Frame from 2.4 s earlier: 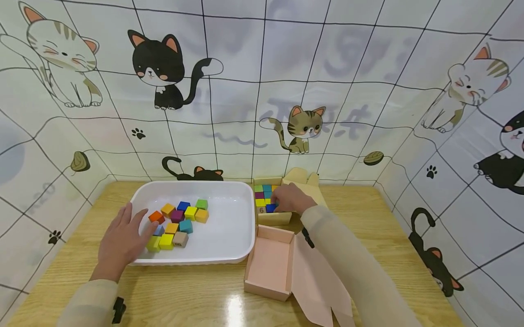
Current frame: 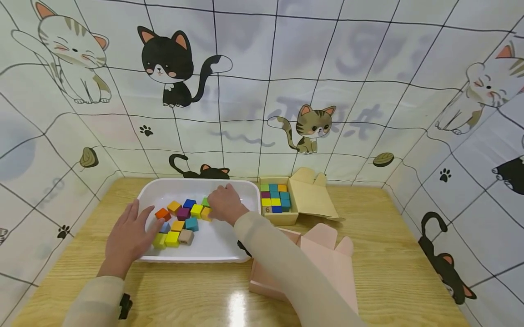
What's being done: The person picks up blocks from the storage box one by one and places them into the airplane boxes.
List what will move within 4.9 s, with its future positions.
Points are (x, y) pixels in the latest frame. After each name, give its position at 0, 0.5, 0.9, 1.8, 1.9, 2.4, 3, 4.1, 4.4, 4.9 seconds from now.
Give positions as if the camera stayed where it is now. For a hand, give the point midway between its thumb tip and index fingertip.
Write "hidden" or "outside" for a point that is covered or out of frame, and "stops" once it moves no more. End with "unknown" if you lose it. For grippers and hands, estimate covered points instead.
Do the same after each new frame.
orange-yellow block: (206, 213) (205, 216) (208, 221) (237, 199) (247, 194) (283, 194) (288, 207) stops
right hand: (214, 214) (213, 213) (217, 221) (243, 200) (253, 196) (288, 195) (294, 207) (296, 208) (293, 208) (290, 198)

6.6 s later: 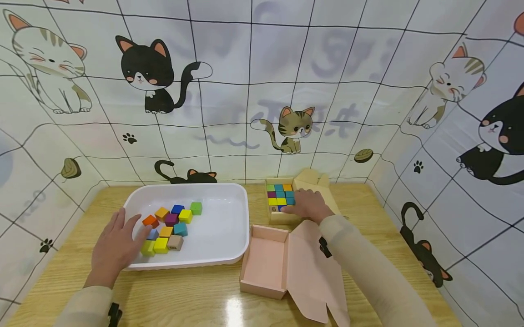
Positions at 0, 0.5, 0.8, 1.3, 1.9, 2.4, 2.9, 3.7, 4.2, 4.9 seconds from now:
yellow cardboard box: (283, 202) (284, 201) (287, 201) (309, 199) (326, 200) (329, 200) (330, 200) (334, 201) stops
white plastic storage tray: (185, 225) (185, 225) (185, 225) (185, 225) (185, 225) (185, 225) (185, 225) (185, 225) (185, 225) (174, 230)
right hand: (292, 205) (285, 202) (288, 204) (311, 204) (329, 201) (333, 199) (334, 199) (289, 225) (285, 248) (282, 240)

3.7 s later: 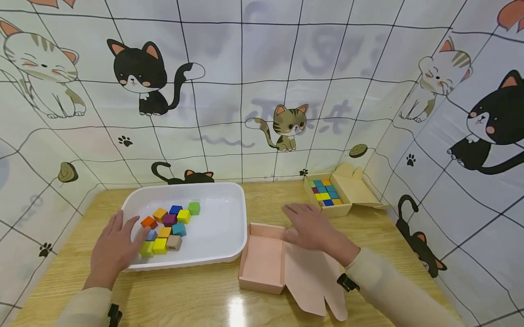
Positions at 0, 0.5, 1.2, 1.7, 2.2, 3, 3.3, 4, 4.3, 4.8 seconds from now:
pink cardboard box: (276, 259) (276, 258) (278, 256) (275, 253) (266, 243) (264, 228) stops
white plastic storage tray: (183, 225) (183, 225) (172, 231) (167, 229) (162, 226) (159, 226) (159, 225) (154, 226) stops
right hand: (286, 222) (282, 244) (279, 236) (279, 254) (269, 243) (266, 228) (265, 227) (262, 224) unknown

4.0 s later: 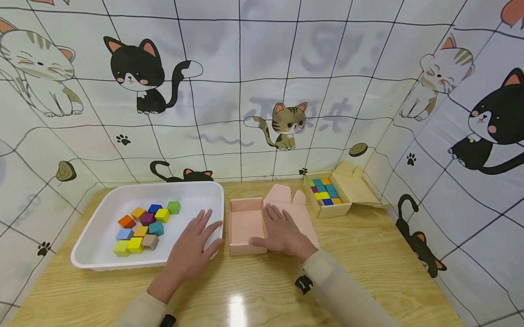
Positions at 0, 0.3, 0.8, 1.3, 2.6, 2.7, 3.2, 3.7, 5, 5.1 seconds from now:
green block: (174, 207) (174, 207) (174, 207) (178, 205) (183, 201) (185, 200) (205, 186) (240, 200) (247, 215) (247, 215)
left hand: (224, 232) (205, 217) (178, 199) (179, 204) (178, 203) (181, 202) (204, 188) (239, 200) (246, 212) (247, 212)

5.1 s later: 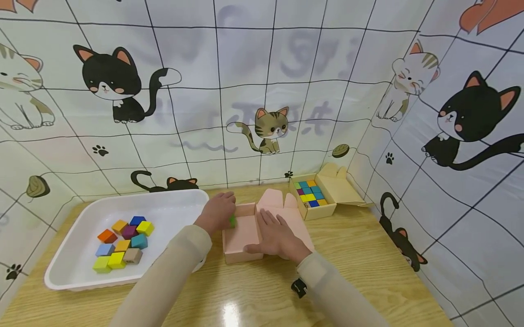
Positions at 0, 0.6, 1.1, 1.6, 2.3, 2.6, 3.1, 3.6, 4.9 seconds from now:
yellow block: (146, 228) (146, 228) (146, 228) (146, 228) (145, 229) (147, 221) (174, 207) (216, 204) (233, 220)
left hand: (233, 218) (201, 201) (149, 221) (148, 227) (145, 229) (147, 222) (175, 208) (216, 205) (234, 220)

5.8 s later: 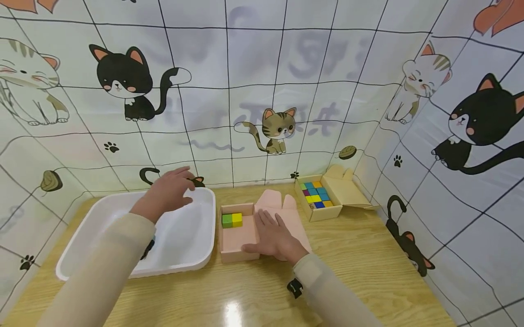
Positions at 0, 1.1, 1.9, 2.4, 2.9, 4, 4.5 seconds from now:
teal block: (148, 239) (148, 239) (151, 237) (162, 217) (193, 204) (246, 212) (249, 215)
left hand: (195, 197) (148, 241) (150, 234) (164, 218) (193, 206) (247, 212) (254, 215)

